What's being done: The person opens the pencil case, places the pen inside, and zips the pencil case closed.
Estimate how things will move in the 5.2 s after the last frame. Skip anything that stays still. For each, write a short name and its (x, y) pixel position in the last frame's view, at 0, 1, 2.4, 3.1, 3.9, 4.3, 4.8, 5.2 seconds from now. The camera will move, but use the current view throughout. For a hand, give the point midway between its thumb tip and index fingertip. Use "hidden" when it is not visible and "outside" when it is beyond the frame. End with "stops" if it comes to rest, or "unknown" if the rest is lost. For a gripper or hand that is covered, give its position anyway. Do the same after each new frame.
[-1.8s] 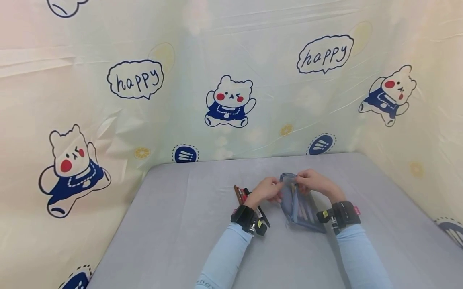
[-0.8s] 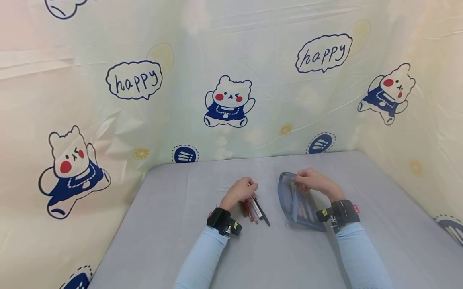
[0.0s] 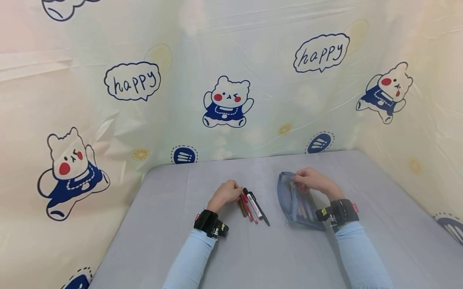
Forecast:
brown pen: (241, 204) (239, 203) (239, 196) (252, 192) (267, 188) (274, 189) (280, 190) hidden
left hand: (234, 192) (231, 197) (233, 191) (243, 188) (260, 184) (267, 184) (273, 187) (283, 190)

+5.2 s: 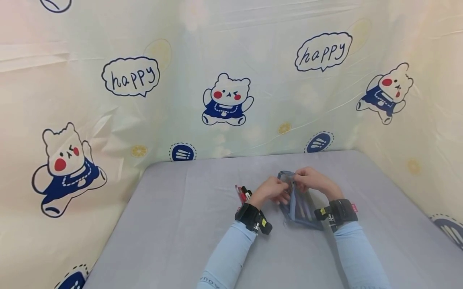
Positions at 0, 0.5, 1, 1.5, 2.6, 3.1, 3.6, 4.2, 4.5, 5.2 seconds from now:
red gel pen: (239, 194) (239, 194) (239, 194) (239, 194) (239, 194) (239, 194) (237, 208) (232, 208) (234, 203) (243, 197)
left hand: (282, 190) (279, 191) (273, 191) (262, 191) (231, 196) (233, 198) (232, 198) (231, 198) (233, 195) (240, 189)

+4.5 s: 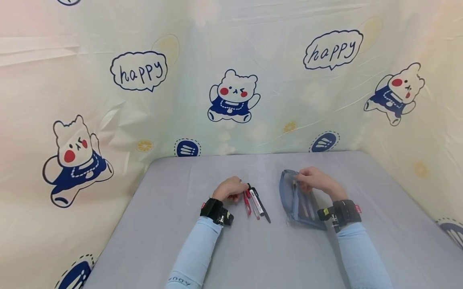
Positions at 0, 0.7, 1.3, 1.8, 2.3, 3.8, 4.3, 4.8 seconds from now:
red gel pen: (246, 199) (256, 193) (262, 189) (271, 187) (277, 186) (289, 193) hidden hidden
left hand: (237, 192) (244, 186) (253, 183) (260, 182) (268, 182) (282, 186) (270, 187) (259, 185)

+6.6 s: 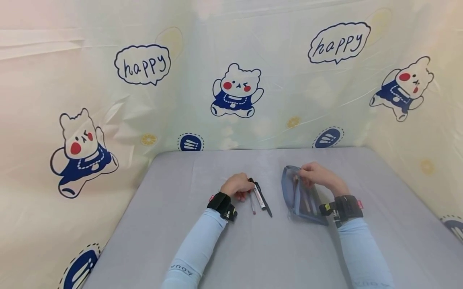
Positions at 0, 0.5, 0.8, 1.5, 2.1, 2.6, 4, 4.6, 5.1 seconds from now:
clear pen with red cap: (252, 200) (249, 197) (251, 193) (264, 189) (273, 186) (279, 183) hidden hidden hidden
left hand: (243, 191) (242, 188) (243, 187) (253, 183) (263, 181) (271, 178) (284, 181) (275, 178) (262, 176)

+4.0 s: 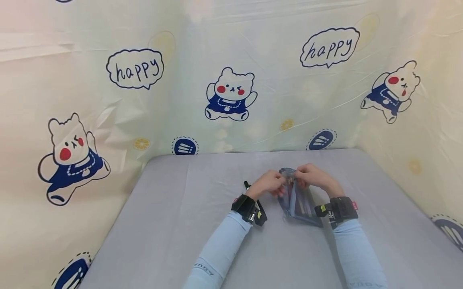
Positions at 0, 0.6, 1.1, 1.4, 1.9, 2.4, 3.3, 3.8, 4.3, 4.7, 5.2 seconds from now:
white marker with black cap: (247, 185) (247, 185) (247, 185) (247, 185) (247, 185) (247, 185) (253, 201) (257, 197) (266, 194) (270, 192) (276, 190)
left hand: (279, 183) (269, 181) (257, 179) (250, 180) (242, 186) (241, 188) (241, 188) (248, 185) (256, 181) (260, 181) (266, 179)

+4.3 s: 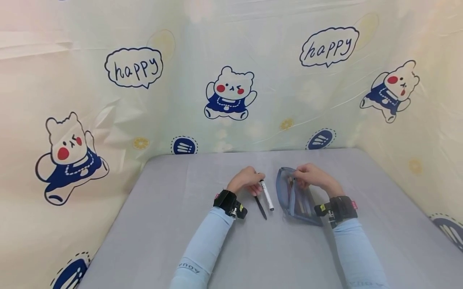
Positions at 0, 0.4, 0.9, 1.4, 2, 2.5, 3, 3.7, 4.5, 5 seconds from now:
white marker with black cap: (266, 193) (270, 192) (276, 190) (282, 191) (285, 192) stops
left hand: (255, 181) (260, 180) (266, 178) (271, 178) (276, 180) (268, 179) (258, 182) (247, 190) (245, 196) (246, 194)

